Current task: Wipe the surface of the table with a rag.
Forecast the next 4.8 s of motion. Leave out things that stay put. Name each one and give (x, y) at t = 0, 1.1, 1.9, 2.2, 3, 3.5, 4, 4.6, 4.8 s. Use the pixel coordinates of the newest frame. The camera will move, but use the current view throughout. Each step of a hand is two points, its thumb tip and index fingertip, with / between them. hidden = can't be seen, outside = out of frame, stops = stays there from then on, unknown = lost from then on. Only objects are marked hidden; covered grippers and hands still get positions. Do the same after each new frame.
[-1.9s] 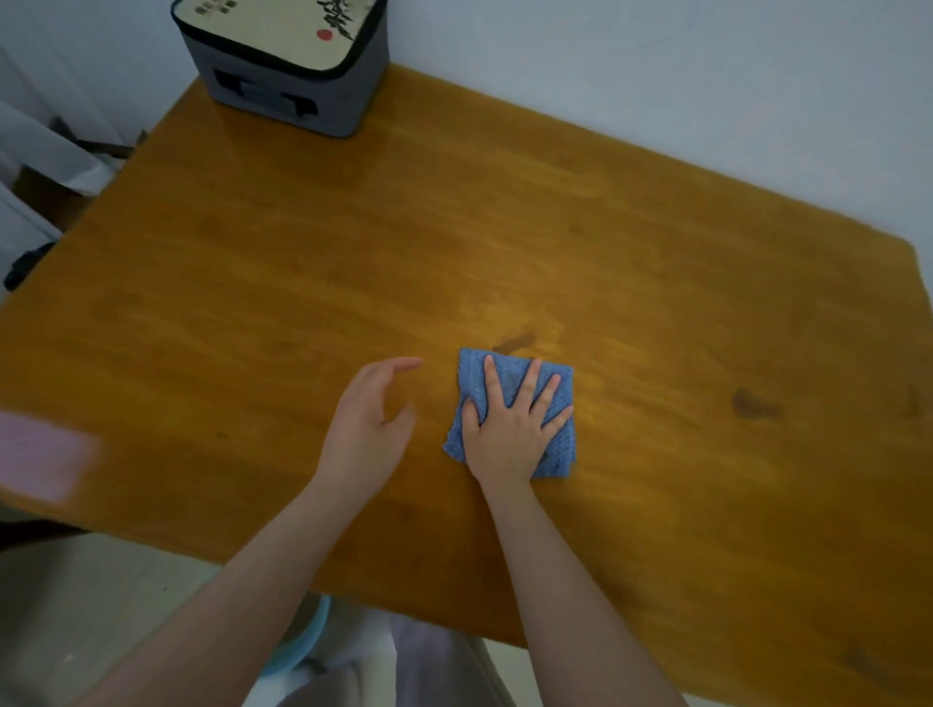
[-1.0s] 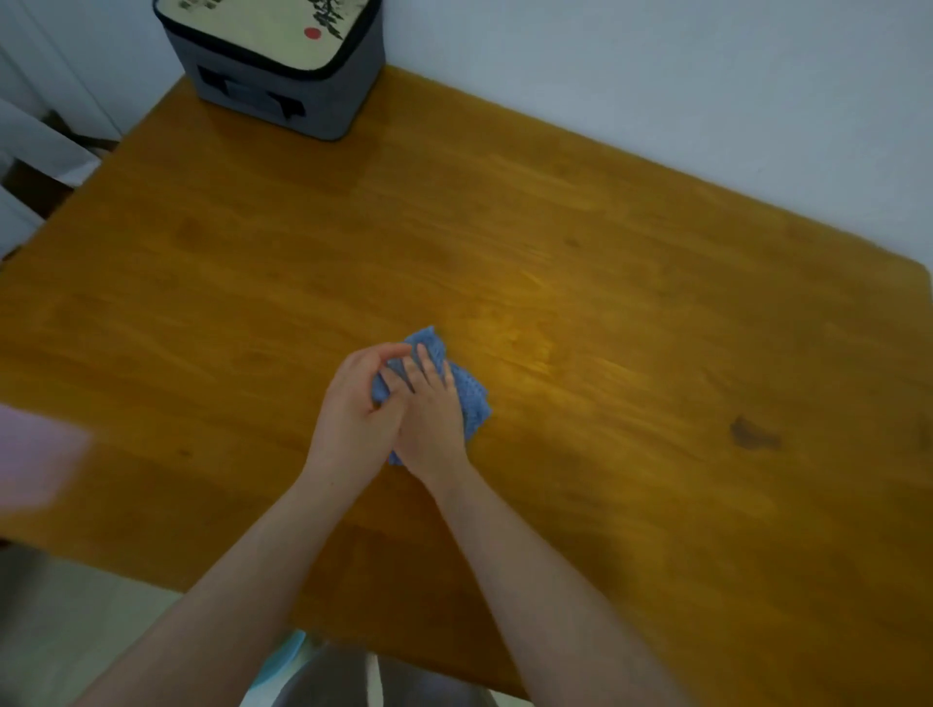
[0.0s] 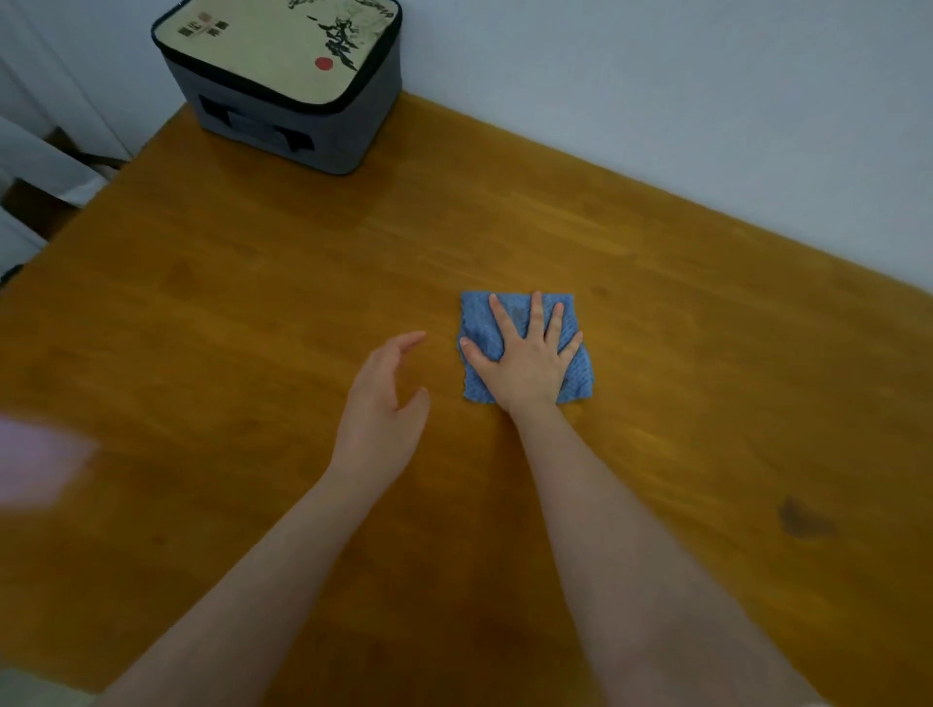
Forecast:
blue cleaning rag: (523, 347) (374, 559) outside outside outside (596, 667) (438, 522) (602, 595) (692, 625)
left hand: (421, 385)/(423, 329) (342, 552)/(330, 484) outside/(508, 670) outside/(546, 634) outside/(590, 691) (545, 693)/(528, 617) (434, 581)/(416, 513) (589, 572)/(579, 510) (662, 608)/(648, 544)
right hand: (462, 339)/(496, 295) (300, 574)/(316, 506) outside/(573, 684) outside/(534, 666) outside/(687, 703) (529, 668)/(548, 596) (382, 537)/(395, 472) (545, 603)/(563, 532) (644, 626)/(661, 563)

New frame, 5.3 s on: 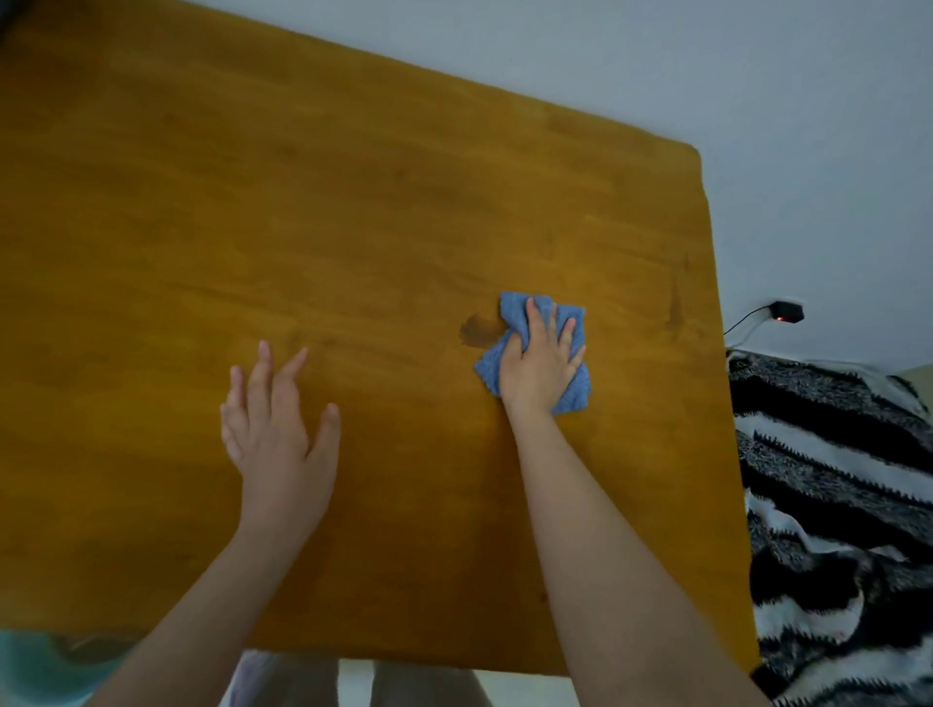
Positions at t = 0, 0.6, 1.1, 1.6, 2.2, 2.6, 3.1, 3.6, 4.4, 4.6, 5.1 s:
blue cleaning rag: (538, 353) (417, 335) (389, 449) (468, 434) (361, 491) (378, 549) (427, 565) (501, 565) (623, 579) (646, 559) (682, 525)
left hand: (328, 404)/(302, 353) (316, 392)/(297, 338) (344, 433)/(345, 377) (426, 432)/(428, 388) (310, 524)/(296, 517) (328, 594)/(313, 576) (402, 626)/(380, 627) (482, 610)/(475, 622) (621, 632)/(616, 648) (636, 613)/(635, 625) (693, 569)/(642, 560)
right hand: (519, 335)/(536, 300) (375, 328)/(383, 291) (328, 455)/(349, 397) (413, 445)/(426, 379) (311, 528)/(287, 481) (335, 596)/(304, 547) (403, 631)/(358, 583) (484, 621)/(439, 608) (633, 647)/(579, 632) (661, 627)/(600, 612) (701, 594)/(637, 569)

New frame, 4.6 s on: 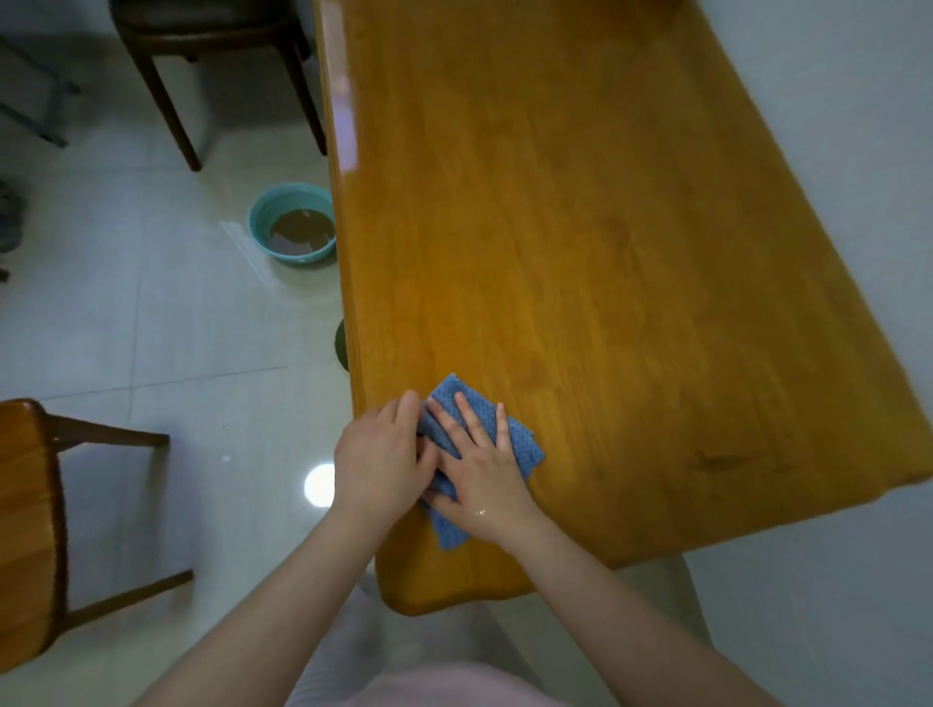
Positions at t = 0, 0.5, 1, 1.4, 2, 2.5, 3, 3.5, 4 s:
blue cleaning rag: (468, 458) (510, 496) (574, 485) (661, 470) (805, 448) (709, 452) (837, 420) (783, 400) (618, 420)
left hand: (423, 441)/(415, 433) (477, 486)/(467, 448) (561, 509)/(537, 456) (653, 492)/(630, 438) (766, 452)/(766, 397) (717, 428)/(704, 383) (720, 431)/(701, 386) (710, 443)/(665, 399) (561, 443)/(560, 388)
right hand: (416, 481)/(412, 424) (454, 529)/(456, 458) (534, 498)/(534, 441) (626, 489)/(621, 433) (754, 448)/(763, 402) (663, 458)/(673, 406) (817, 417)/(810, 381) (758, 394)/(766, 359) (592, 419)/(594, 376)

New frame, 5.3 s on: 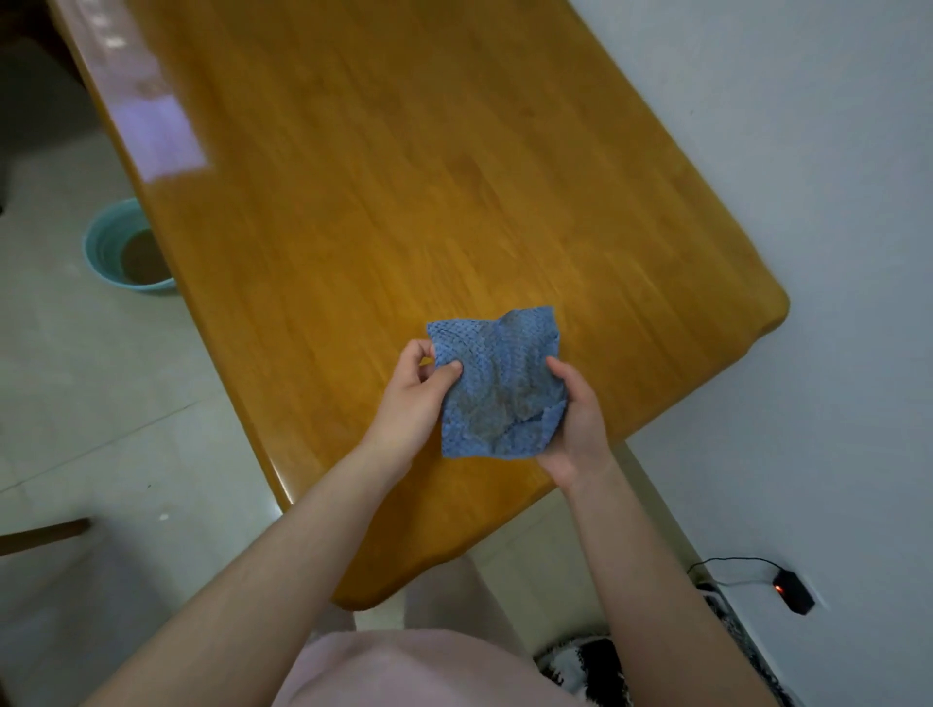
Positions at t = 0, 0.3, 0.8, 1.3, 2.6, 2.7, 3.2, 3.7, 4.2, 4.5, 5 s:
blue cleaning rag: (499, 385) (413, 383) (315, 372) (376, 344) outside outside (27, 171) (158, 230) (178, 243) (172, 249) (161, 255)
left hand: (456, 360)/(452, 358) (365, 344)/(361, 347) (280, 394)/(318, 349) (322, 315)/(355, 302) outside outside (16, 180)/outside (147, 234)/(143, 227) (160, 239)/(165, 246) (160, 248)/(161, 252) (156, 258)/(148, 245)
right hand: (541, 360)/(503, 352) (475, 355)/(441, 348) (323, 347)/(349, 324) (384, 325)/(418, 321) outside outside (23, 165)/(29, 164) (157, 234)/(157, 234) (176, 238)/(177, 237) (180, 244)/(173, 239) (160, 258)/(166, 243)

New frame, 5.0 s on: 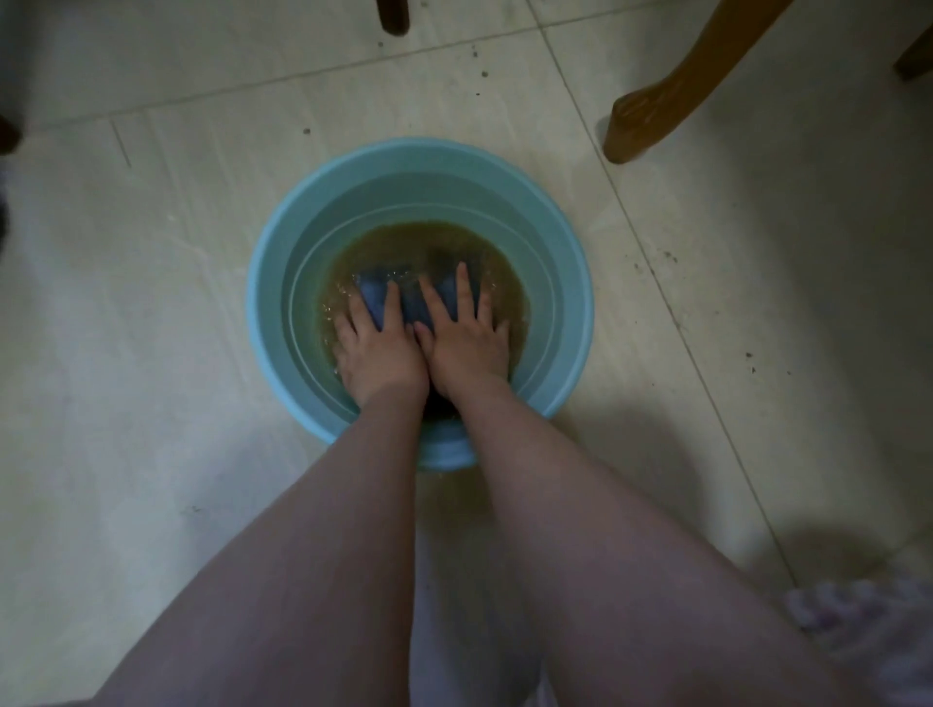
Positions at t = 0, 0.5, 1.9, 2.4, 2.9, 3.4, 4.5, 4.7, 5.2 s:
left hand: (407, 321)/(384, 279) (406, 322)/(363, 283) (368, 317)/(369, 312) (426, 257)/(457, 291) (431, 258)/(428, 279) (438, 287)/(435, 283) (405, 313)/(402, 321) (390, 341)/(395, 336) (439, 259)/(429, 292)
right hand: (417, 320)/(426, 276) (434, 314)/(482, 298) (412, 334)/(434, 274) (406, 315)/(408, 315) (414, 380)/(422, 349) (439, 334)/(436, 347) (446, 302)/(455, 262) (402, 333)/(420, 285) (430, 347)/(418, 316)

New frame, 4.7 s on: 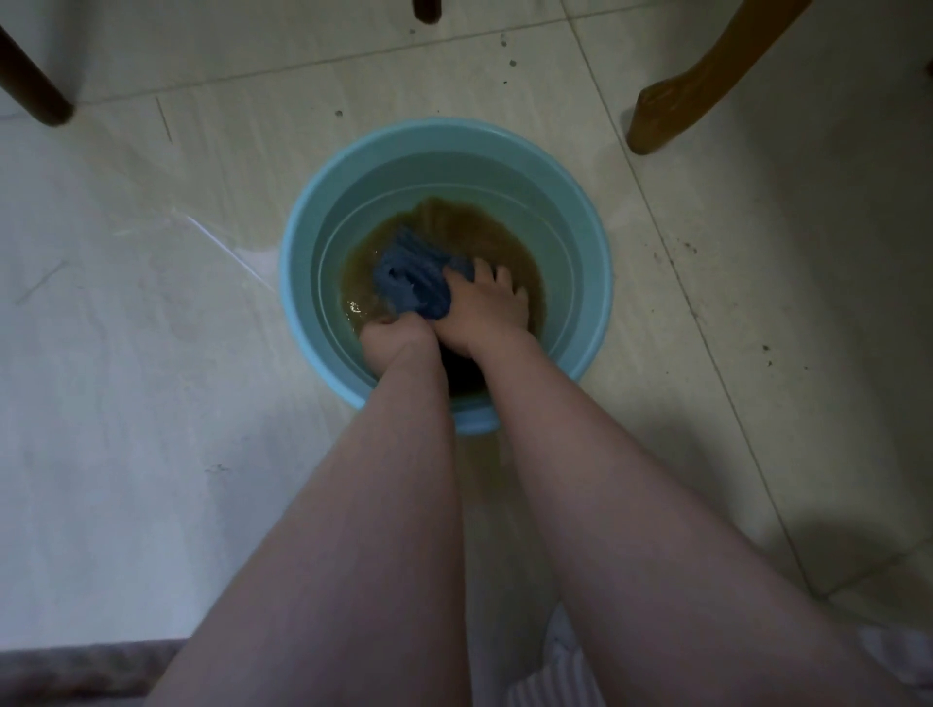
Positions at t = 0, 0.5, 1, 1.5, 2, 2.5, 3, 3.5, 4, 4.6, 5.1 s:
blue cleaning rag: (424, 278) (447, 290) (452, 274) (447, 280) (477, 278) (460, 288) (464, 293) (464, 297) (464, 291) (470, 273) (520, 217)
left hand: (411, 316)/(415, 313) (463, 235)/(450, 271) (463, 219)/(445, 234) (442, 236)/(453, 245) (456, 194)/(470, 241) (418, 216)/(451, 242) (426, 217)/(461, 243) (422, 236)/(440, 261) (427, 241)/(449, 247) (455, 247)/(430, 252) (494, 163)/(492, 171)
right hand: (423, 308)/(442, 264) (451, 320)/(440, 291) (469, 281)/(463, 295) (469, 297)/(458, 312) (464, 272)/(460, 297) (480, 302)/(472, 311) (489, 311)/(477, 321) (482, 323)/(467, 333) (478, 321)/(467, 327) (467, 280)/(474, 265) (469, 151)/(506, 163)

